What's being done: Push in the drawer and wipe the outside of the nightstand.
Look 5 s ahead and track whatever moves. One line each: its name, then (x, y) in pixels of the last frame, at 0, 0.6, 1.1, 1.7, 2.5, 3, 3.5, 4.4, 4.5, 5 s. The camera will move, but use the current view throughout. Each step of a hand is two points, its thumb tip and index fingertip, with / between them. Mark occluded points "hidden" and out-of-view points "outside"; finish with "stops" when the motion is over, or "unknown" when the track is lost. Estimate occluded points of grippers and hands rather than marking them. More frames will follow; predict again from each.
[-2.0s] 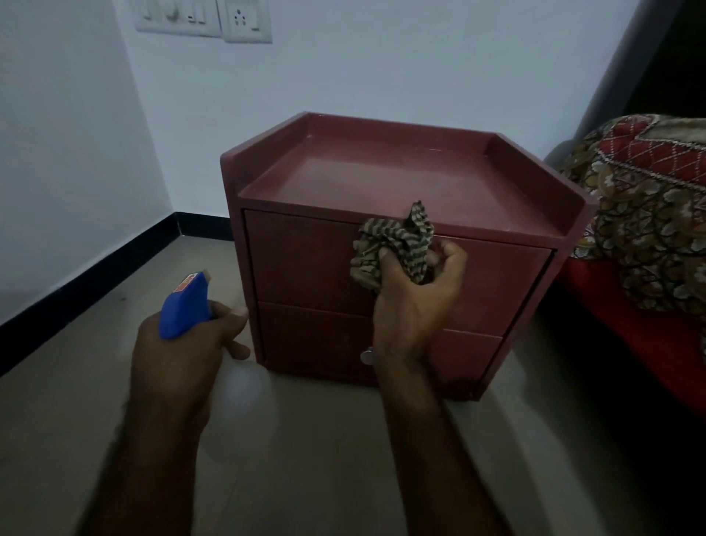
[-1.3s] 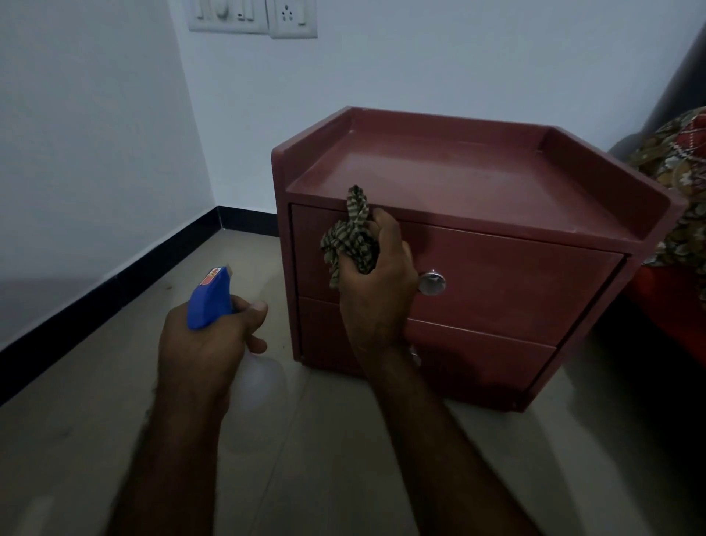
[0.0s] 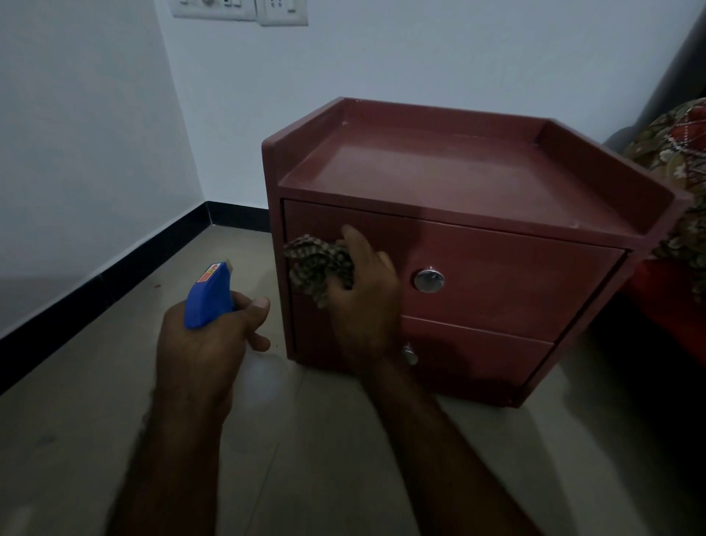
white spray bottle with blue trigger head: (236, 356) (249, 358) (269, 361) (315, 361) (287, 361) (255, 347) (219, 347) (198, 352) (200, 353) (212, 357)
striped checkered cloth: (319, 264) (365, 273) (386, 268) (551, 272) (481, 229) (328, 214) (255, 235) (278, 347) (286, 361) (315, 373)
left hand: (262, 301)/(254, 305) (274, 306)/(264, 306) (291, 305)/(289, 305) (334, 306)/(330, 311) (309, 296)/(303, 303) (276, 284)/(269, 290) (248, 285)/(237, 292) (227, 295)/(213, 300) (228, 298)/(215, 303) (239, 302)/(225, 306)
right hand: (342, 278)/(356, 227) (376, 293)/(391, 248) (401, 280)/(420, 234) (562, 273)/(619, 243) (476, 242)/(520, 200) (325, 230)/(342, 179) (271, 242)/(256, 202) (286, 360)/(275, 337) (295, 371)/(283, 347) (320, 383)/(304, 357)

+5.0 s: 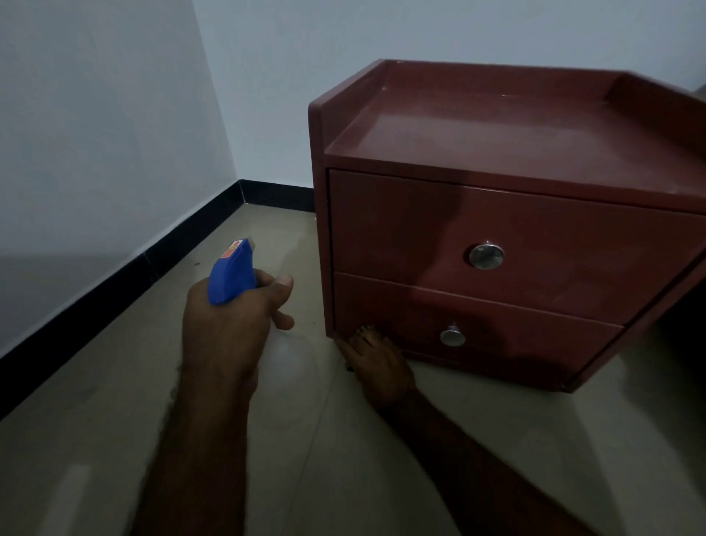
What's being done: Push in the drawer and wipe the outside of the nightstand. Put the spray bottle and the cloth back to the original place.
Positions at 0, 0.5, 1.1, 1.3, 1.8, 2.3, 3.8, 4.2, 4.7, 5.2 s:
white spray bottle with blue trigger head: (263, 334) (317, 334) (415, 356) (437, 355) (479, 356) (488, 357) hidden hidden hidden hidden
striped checkered cloth: (355, 351) (451, 355) (580, 386) (585, 396) (681, 293) outside outside hidden hidden hidden
left hand: (288, 278)/(274, 282) (339, 274)/(325, 280) (440, 293)/(433, 299) (463, 293)/(459, 298) (506, 282)/(511, 287) (520, 275)/(533, 274) unknown
right hand: (361, 362)/(344, 336) (448, 389)/(435, 373) (569, 420)/(558, 390) (598, 405)/(576, 368) outside outside outside unknown

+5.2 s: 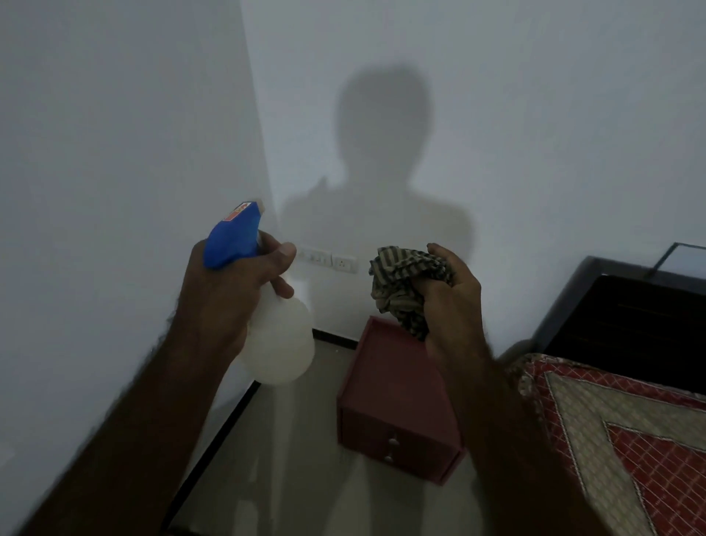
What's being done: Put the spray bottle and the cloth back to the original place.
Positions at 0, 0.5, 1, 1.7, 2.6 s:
white spray bottle with blue trigger head: (265, 298) (57, 455) outside outside outside
striped checkered cloth: (406, 285) (252, 372) (116, 487) outside outside
left hand: (287, 247)/(276, 253) (80, 389)/(65, 388) outside outside outside
right hand: (406, 282)/(421, 247) (251, 365)/(266, 326) (116, 489)/(118, 444) outside outside

